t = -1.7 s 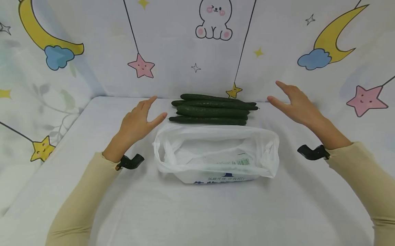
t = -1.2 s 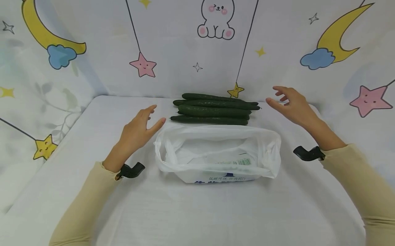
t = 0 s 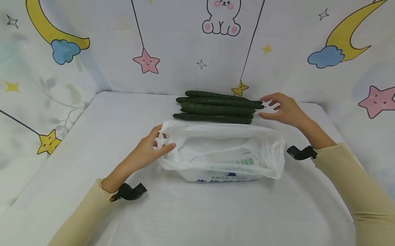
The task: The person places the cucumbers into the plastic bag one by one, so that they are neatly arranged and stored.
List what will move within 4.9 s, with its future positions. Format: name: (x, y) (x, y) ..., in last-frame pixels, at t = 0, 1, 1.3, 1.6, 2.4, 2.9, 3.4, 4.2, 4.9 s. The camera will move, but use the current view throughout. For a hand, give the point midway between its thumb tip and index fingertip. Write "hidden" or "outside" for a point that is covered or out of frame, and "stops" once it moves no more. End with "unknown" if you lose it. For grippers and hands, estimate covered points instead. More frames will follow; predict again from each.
left hand: (171, 135) (170, 140) stops
right hand: (263, 108) (254, 112) (253, 112) (251, 111) (249, 112) (245, 112) (242, 112) (235, 111) (232, 111)

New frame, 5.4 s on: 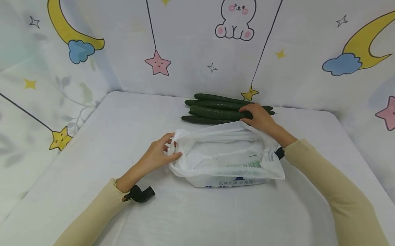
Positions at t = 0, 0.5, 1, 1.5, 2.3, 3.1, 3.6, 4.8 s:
long dark green cucumber: (225, 113) (226, 114) (229, 114) (233, 114) (242, 114) (240, 126) (236, 135) (234, 150)
right hand: (242, 116) (243, 116) (244, 115) (253, 115) (264, 117) (263, 128) (260, 136) (258, 149)

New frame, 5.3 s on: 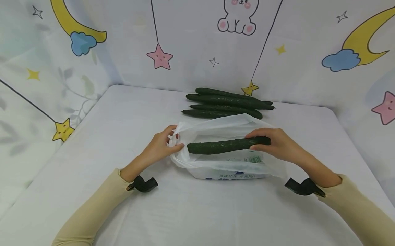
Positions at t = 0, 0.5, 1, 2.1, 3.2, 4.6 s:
long dark green cucumber: (228, 146) (224, 147) (222, 149) (224, 153) stops
right hand: (250, 144) (245, 146) (241, 147) (242, 153) (242, 155) (246, 143)

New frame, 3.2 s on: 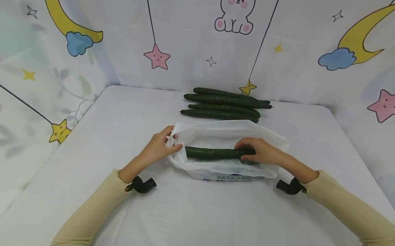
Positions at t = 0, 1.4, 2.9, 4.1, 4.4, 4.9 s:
right hand: (240, 154) (244, 142) (252, 111) (251, 99) (249, 97) (243, 95)

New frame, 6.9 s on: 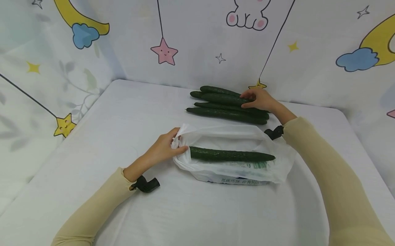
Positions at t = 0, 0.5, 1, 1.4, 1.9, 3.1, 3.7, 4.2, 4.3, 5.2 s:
shorter dark green cucumber: (233, 100) (232, 100) (232, 100) (232, 100) (232, 100) (234, 97) (235, 94) (233, 93) (232, 95) (221, 110)
right hand: (243, 101) (243, 101) (243, 101) (242, 102) (242, 102) (245, 100) (248, 95) (247, 96) (246, 97) (239, 111)

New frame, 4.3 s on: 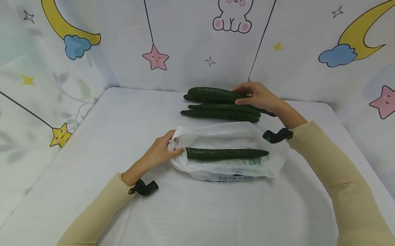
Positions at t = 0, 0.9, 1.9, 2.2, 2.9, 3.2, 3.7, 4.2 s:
shorter dark green cucumber: (222, 95) (212, 109) (205, 130) (208, 135) (214, 141) stops
right hand: (236, 97) (229, 110) (224, 130) (225, 135) (230, 141) stops

